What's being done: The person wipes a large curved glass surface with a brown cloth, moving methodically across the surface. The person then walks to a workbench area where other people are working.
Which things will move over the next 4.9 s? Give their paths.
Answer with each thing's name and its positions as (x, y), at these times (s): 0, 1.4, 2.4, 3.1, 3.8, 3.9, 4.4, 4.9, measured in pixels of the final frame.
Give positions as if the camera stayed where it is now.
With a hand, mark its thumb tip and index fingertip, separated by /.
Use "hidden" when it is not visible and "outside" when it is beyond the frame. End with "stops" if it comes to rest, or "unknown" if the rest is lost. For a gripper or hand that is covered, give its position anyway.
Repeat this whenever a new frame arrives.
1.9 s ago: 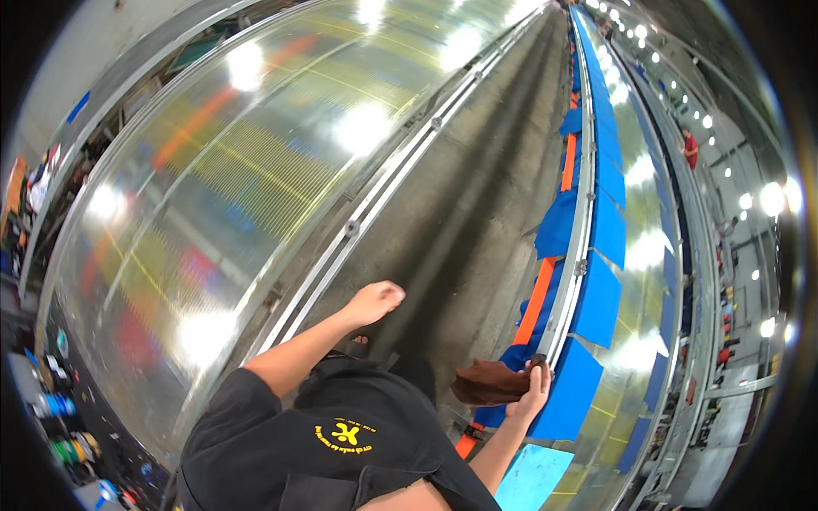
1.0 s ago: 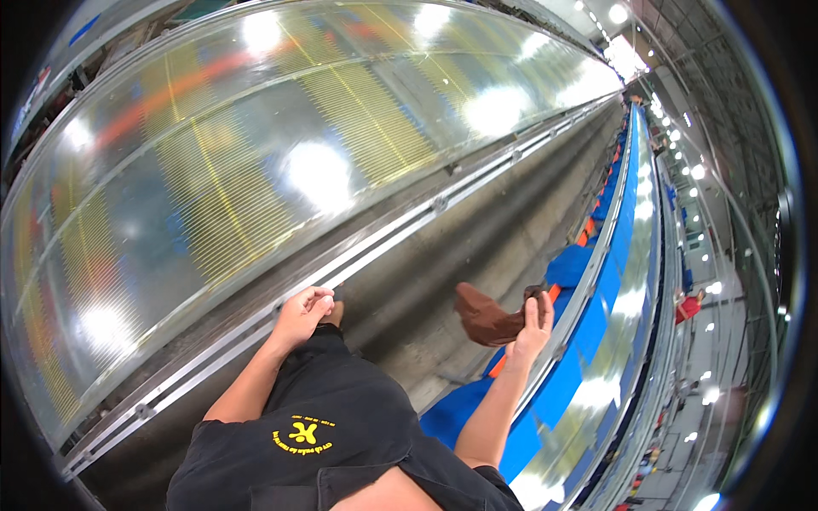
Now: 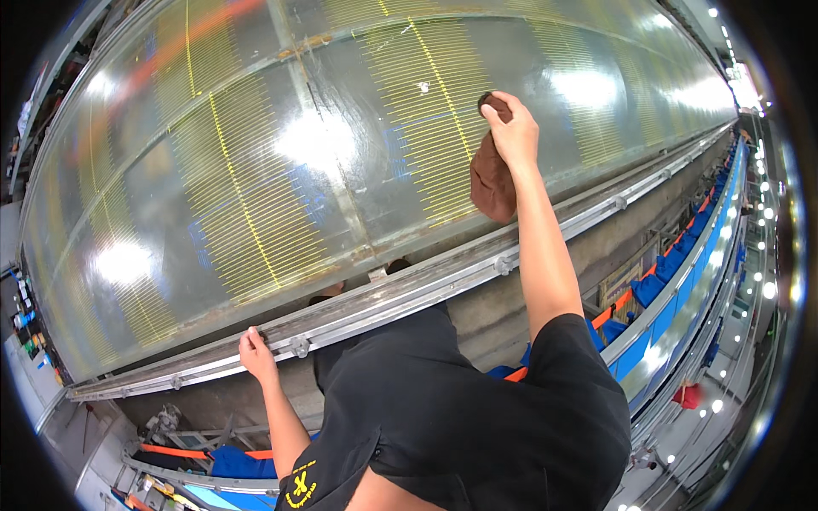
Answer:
brown cloth: (492, 172) (474, 153) (472, 155) (469, 149) stops
right hand: (488, 108)/(497, 95) (429, 95)/(430, 91) (431, 99)/(433, 95) (430, 91)/(433, 86) (435, 96)/(435, 90) stops

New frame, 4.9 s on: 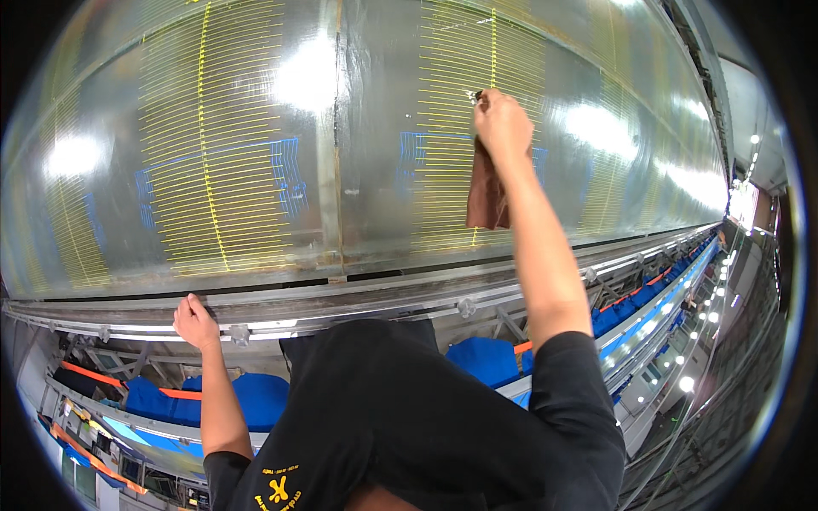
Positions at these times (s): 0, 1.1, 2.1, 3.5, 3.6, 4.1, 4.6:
brown cloth: (486, 183) (483, 183) (478, 192) (505, 180) (469, 179) (447, 187) (443, 184)
right hand: (476, 109)/(481, 104) (472, 101)/(479, 98) (468, 104)/(472, 98) (444, 116)/(450, 112) (409, 126)/(414, 119) (416, 114)/(422, 108) (412, 122)/(414, 113)

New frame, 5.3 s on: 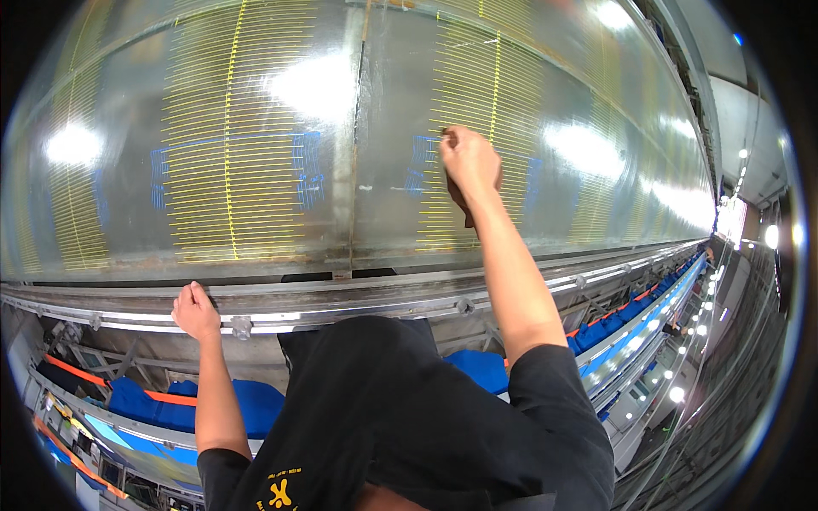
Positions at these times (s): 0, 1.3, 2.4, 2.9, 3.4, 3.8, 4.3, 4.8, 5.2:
brown cloth: (459, 195) (468, 196) (499, 122) (501, 121) (497, 124) (488, 131) stops
right hand: (454, 139)/(457, 134) (451, 121)/(453, 117) (501, 43)/(505, 43) (507, 48)/(511, 47) (495, 48)/(499, 48) (482, 52)/(486, 50) (471, 50)/(477, 49) (469, 51)/(475, 50) (457, 50)/(460, 50)

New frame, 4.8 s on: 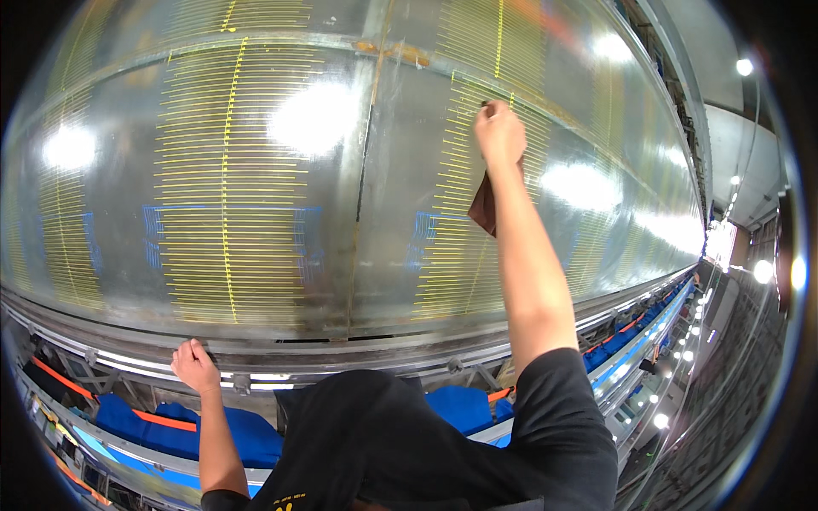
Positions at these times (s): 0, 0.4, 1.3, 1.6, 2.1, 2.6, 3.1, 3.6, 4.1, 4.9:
brown cloth: (484, 202) (486, 204) (456, 180) (456, 174) (494, 169) (501, 184) (488, 182) (479, 202) (485, 185) (499, 432)
left hand: (194, 342)/(198, 347) (195, 342)/(198, 347) (196, 339)/(198, 346) (194, 340)/(197, 346) (194, 340)/(196, 346) (193, 341)/(197, 347) (193, 342)/(197, 349) (195, 338)/(198, 347) (196, 338)/(200, 348) (192, 317)/(197, 323)
right hand: (477, 110)/(482, 108) (464, 111)/(468, 109) (442, 115)/(445, 112) (431, 119)/(436, 117) (462, 108)/(466, 105) (515, 108)/(517, 107) (437, 121)/(440, 116) (459, 103)/(465, 103) (465, 102)/(470, 98) (575, 404)/(548, 390)

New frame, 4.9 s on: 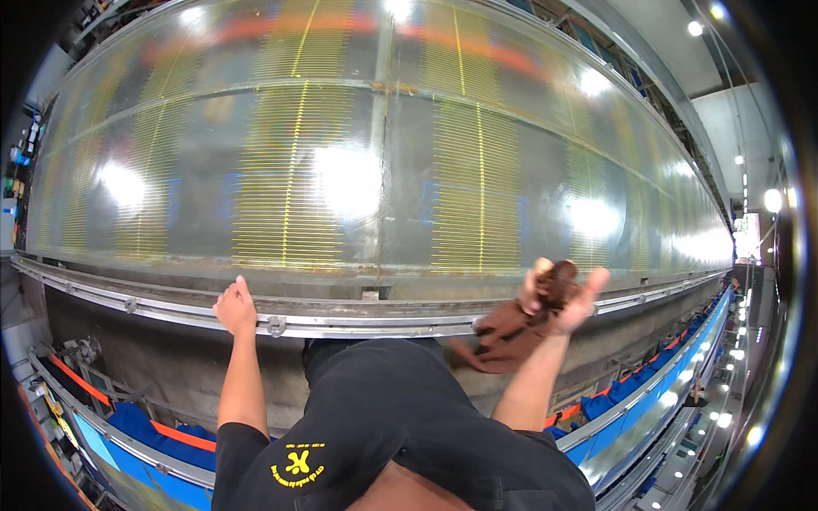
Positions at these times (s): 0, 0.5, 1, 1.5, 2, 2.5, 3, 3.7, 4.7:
brown cloth: (518, 326) (260, 364) (198, 377) (144, 287) (229, 179) (248, 161) (250, 163) (189, 300) (212, 282)
left hand: (240, 280)/(242, 293) (268, 397)/(274, 357) (210, 393)/(214, 375) (129, 342)/(137, 337) (109, 286)/(111, 289) (108, 292)/(111, 298) (109, 294)/(112, 301) (118, 239)/(118, 239) (210, 139)/(211, 138)
right hand: (579, 269)/(545, 260) (248, 336)/(229, 326) (163, 347)/(158, 343) (130, 250)/(135, 253) (220, 142)/(227, 137) (229, 127)/(235, 128) (230, 127)/(237, 129) (185, 270)/(189, 276) (212, 254)/(215, 256)

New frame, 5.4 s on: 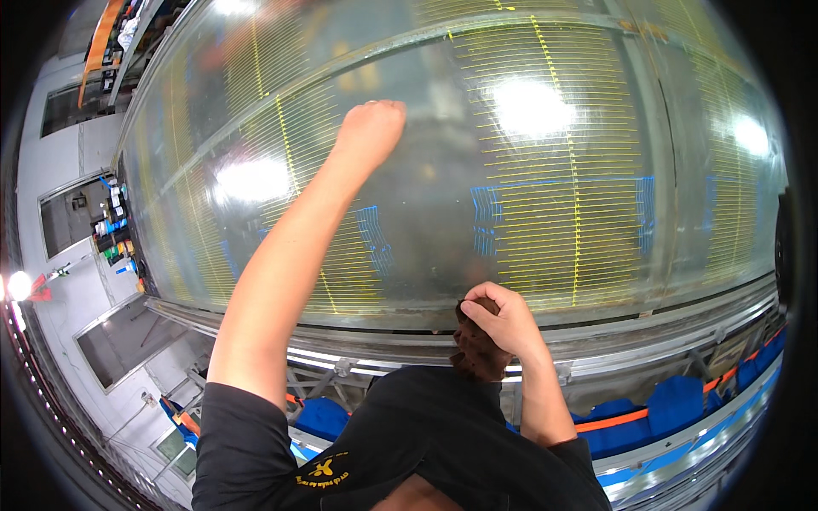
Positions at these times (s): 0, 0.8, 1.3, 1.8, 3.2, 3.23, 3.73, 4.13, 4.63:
brown cloth: (479, 342) (386, 402) (254, 395) (235, 302) (272, 252) (270, 250) (266, 246) (264, 242) (237, 260)
left hand: (395, 122)/(390, 121) (325, 360)/(331, 361) (387, 403)/(393, 406) (321, 373)/(322, 371) (203, 330)/(222, 329) stops
right hand: (465, 306)/(467, 302) (367, 366)/(373, 360) (214, 368)/(224, 366) (208, 282)/(213, 272) (251, 214)/(259, 213) (251, 216)/(259, 215) (249, 214)/(256, 211) (240, 208)/(255, 202) (240, 280)/(239, 273)

